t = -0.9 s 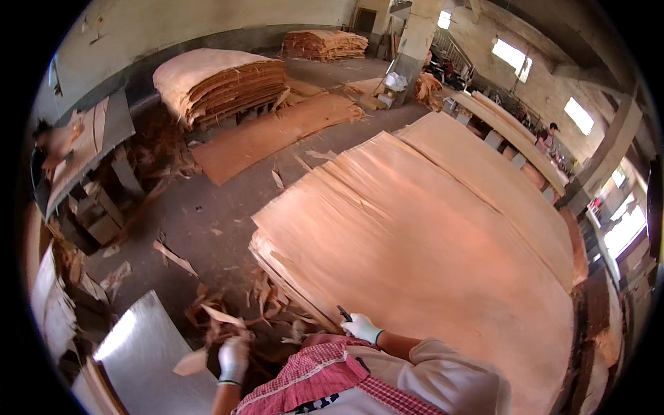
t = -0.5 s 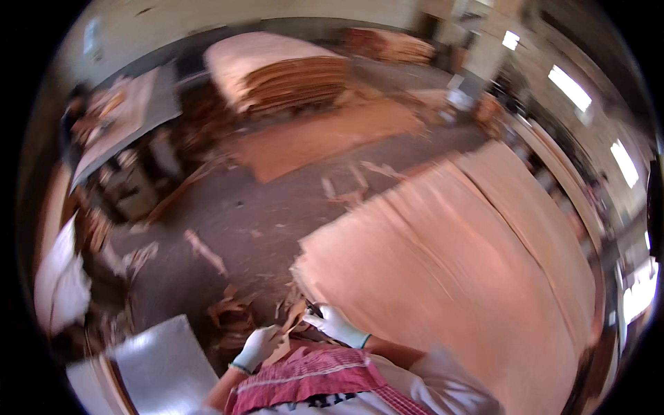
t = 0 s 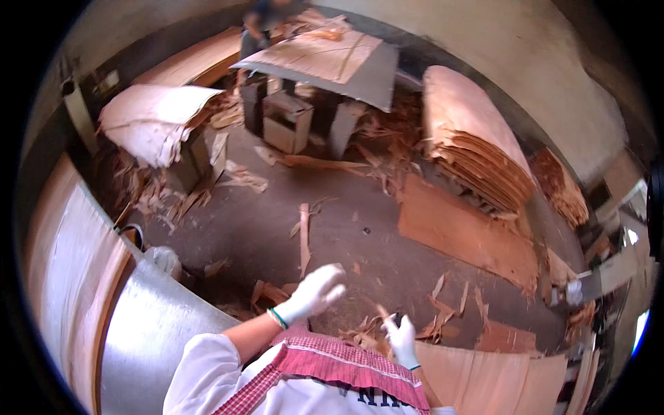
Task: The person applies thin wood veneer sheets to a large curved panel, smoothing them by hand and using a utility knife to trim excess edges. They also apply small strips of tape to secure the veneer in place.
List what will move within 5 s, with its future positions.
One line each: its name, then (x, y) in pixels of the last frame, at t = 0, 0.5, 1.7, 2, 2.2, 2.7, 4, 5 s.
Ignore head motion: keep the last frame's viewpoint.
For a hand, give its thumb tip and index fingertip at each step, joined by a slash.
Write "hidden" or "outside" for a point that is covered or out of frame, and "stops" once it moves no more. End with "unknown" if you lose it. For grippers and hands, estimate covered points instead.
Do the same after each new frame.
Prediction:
small black utility knife: (397, 320) (325, 160) (112, 219) (113, 207) hidden hidden hidden hidden
left hand: (339, 291)/(340, 277) (214, 236)/(217, 240) (168, 270)/(175, 273) (155, 252)/(159, 261) (157, 276)/(161, 288) (162, 283)/(169, 301) unknown
right hand: (386, 319)/(388, 320) (318, 163)/(320, 173) (114, 222)/(120, 224) (115, 207)/(119, 208) (128, 204)/(129, 205) unknown

